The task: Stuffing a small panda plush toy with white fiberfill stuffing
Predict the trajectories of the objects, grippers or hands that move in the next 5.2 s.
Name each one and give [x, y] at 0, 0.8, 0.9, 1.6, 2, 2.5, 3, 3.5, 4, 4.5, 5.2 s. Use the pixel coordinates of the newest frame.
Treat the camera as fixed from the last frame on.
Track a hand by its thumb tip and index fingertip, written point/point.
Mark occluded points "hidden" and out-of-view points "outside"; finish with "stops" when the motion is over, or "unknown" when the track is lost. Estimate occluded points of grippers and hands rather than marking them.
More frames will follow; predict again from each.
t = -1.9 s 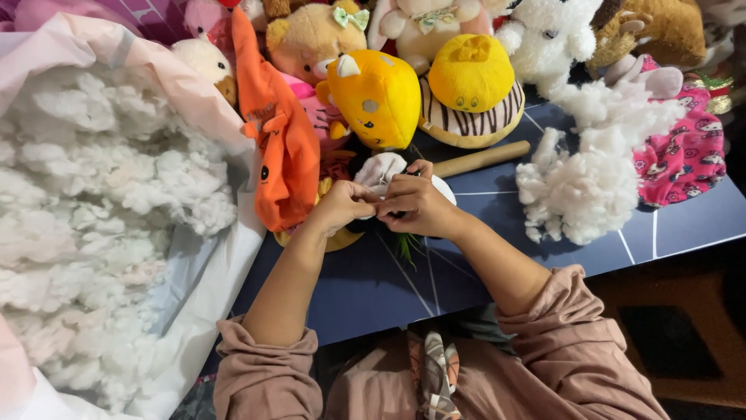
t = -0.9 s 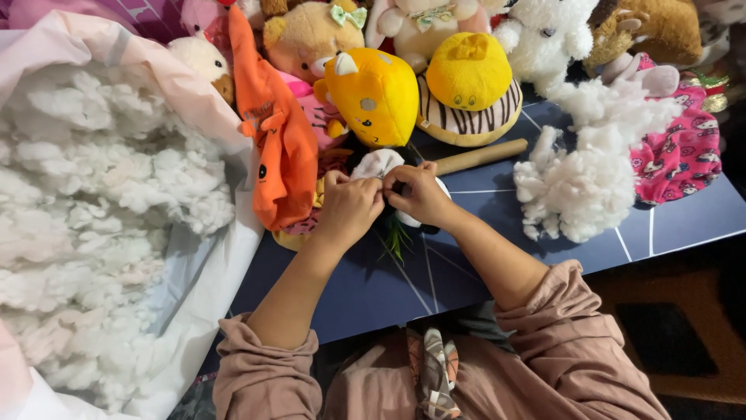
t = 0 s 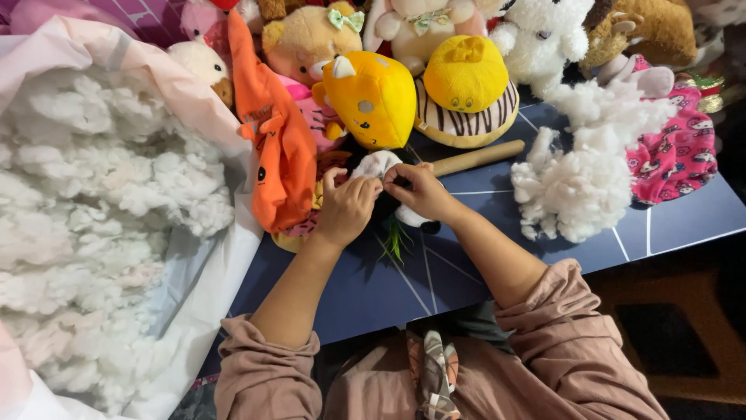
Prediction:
left hand: [380, 186]/[377, 188] [384, 188]/[373, 194] [385, 188]/[374, 194] [385, 189]/[380, 188] [384, 199]/[381, 195] [383, 201]/[379, 197] [383, 201]/[381, 195] [383, 200]/[381, 195] [384, 201]/[381, 194] [389, 205]/[385, 198] [389, 209]/[386, 196]
right hand: [385, 188]/[384, 186] [383, 195]/[382, 190] [384, 195]/[384, 189] [387, 198]/[388, 191] [386, 199]/[385, 194] [387, 200]/[387, 195] [388, 199]/[385, 192] [388, 198]/[387, 190] [387, 203]/[391, 198] [393, 200]/[396, 197] [395, 199]/[397, 196]

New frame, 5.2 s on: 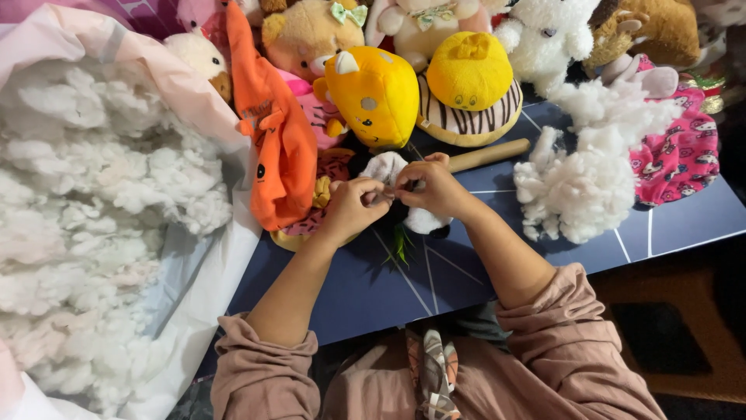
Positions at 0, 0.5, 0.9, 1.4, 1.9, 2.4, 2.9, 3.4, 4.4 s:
left hand: [390, 207]/[387, 194] [396, 206]/[392, 197] [399, 207]/[394, 198] [363, 178]/[366, 171] [373, 199]/[374, 172] [374, 191]/[380, 169] [371, 191]/[390, 174] [386, 179]/[384, 213] [376, 190]/[373, 187]
right hand: [397, 197]/[398, 194] [394, 196]/[398, 192] [393, 193]/[397, 192] [407, 160]/[416, 160] [411, 163]/[412, 155] [411, 162]/[414, 153] [399, 176]/[400, 175] [400, 177]/[399, 175] [383, 191]/[384, 191]

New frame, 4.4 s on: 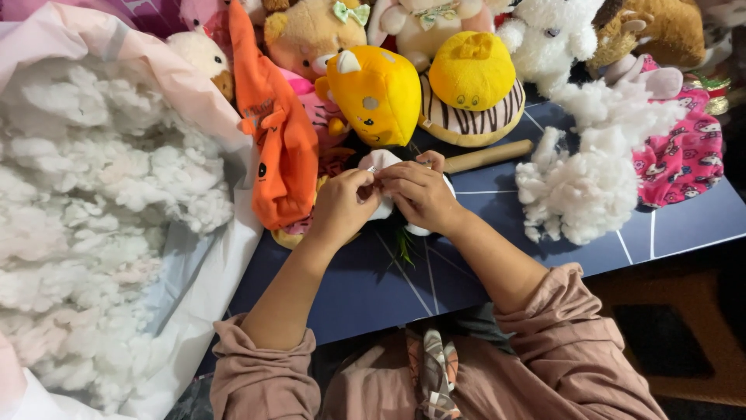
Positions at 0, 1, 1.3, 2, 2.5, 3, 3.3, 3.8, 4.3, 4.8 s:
left hand: [378, 190]/[374, 187] [384, 183]/[379, 192] [380, 182]/[377, 193] [385, 179]/[383, 179] [389, 183]/[387, 187] [387, 183]/[389, 187] [390, 187]/[386, 187] [391, 191]/[386, 187] [399, 194]/[395, 187] [398, 195]/[393, 193]
right hand: [384, 191]/[385, 191] [387, 190]/[391, 179] [386, 187]/[389, 181] [389, 188]/[391, 183] [390, 185]/[393, 187] [391, 183]/[390, 187] [394, 181]/[394, 186] stops

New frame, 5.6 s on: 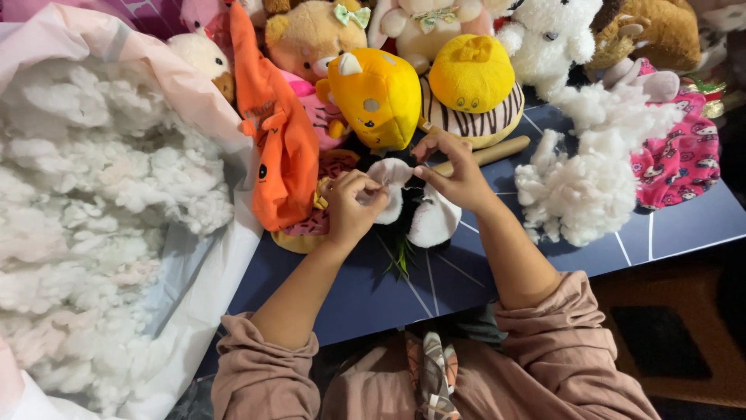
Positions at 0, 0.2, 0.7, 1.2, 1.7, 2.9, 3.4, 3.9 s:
left hand: [386, 191]/[381, 192] [382, 186]/[376, 187] [407, 199]/[409, 159] [398, 180]/[395, 175] [410, 195]/[400, 186] [409, 192]/[402, 167] [391, 183]/[394, 169] [391, 182]/[401, 182]
right hand: [410, 169]/[415, 156] [403, 209]/[407, 176] [406, 176]/[408, 173] [407, 192]/[408, 183] [406, 185]/[406, 181] [412, 165]/[415, 167] [397, 202]/[409, 180] [410, 181]/[409, 180]

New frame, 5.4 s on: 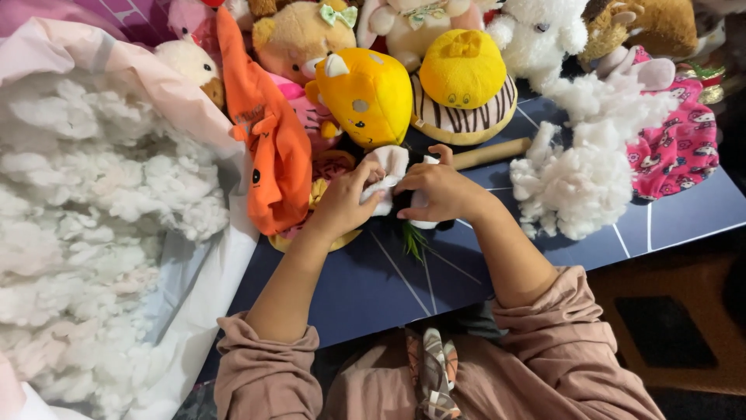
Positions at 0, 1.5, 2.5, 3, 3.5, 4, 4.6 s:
small black and white panda plush: [402, 189] [393, 180] [393, 181] [391, 180] [392, 182] [378, 198] [385, 194]
handful of white fiberfill: hidden hidden hidden [581, 157] [554, 91] [374, 174] [380, 174]
left hand: [381, 195]/[383, 172] [379, 188]/[367, 175] [358, 183]/[371, 167] [357, 184]/[370, 166] [359, 184]/[370, 167] [368, 188]/[370, 171] [374, 179]/[363, 154]
right hand: [400, 215]/[398, 196] [398, 198]/[381, 164] [555, 156]/[576, 117] [572, 173]/[582, 136] [558, 115]/[571, 59] [396, 186]/[368, 155] [379, 195]/[374, 150]

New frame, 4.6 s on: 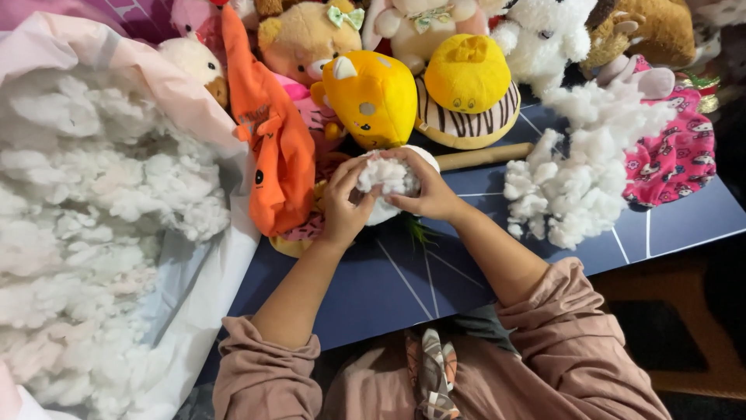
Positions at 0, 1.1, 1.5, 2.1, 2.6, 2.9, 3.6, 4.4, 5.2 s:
handful of white fiberfill: [386, 176] [413, 162] [425, 156] [380, 178] [390, 181] [392, 183] [385, 187] [401, 188] [390, 188]
left hand: [379, 181]/[370, 156] [371, 180]/[355, 154] [379, 190]/[372, 191] [371, 186]/[373, 171] [368, 194]/[372, 171] [370, 195]/[377, 172] [377, 198]/[378, 168] [379, 187]/[378, 170] [376, 197]/[382, 172]
right hand: [384, 197]/[381, 153] [410, 167]/[416, 146] [425, 152]/[434, 133] [389, 190]/[385, 170] [400, 206]/[393, 159] [404, 176]/[408, 165] [385, 197]/[385, 194] [409, 201]/[397, 178] [394, 199]/[397, 196]

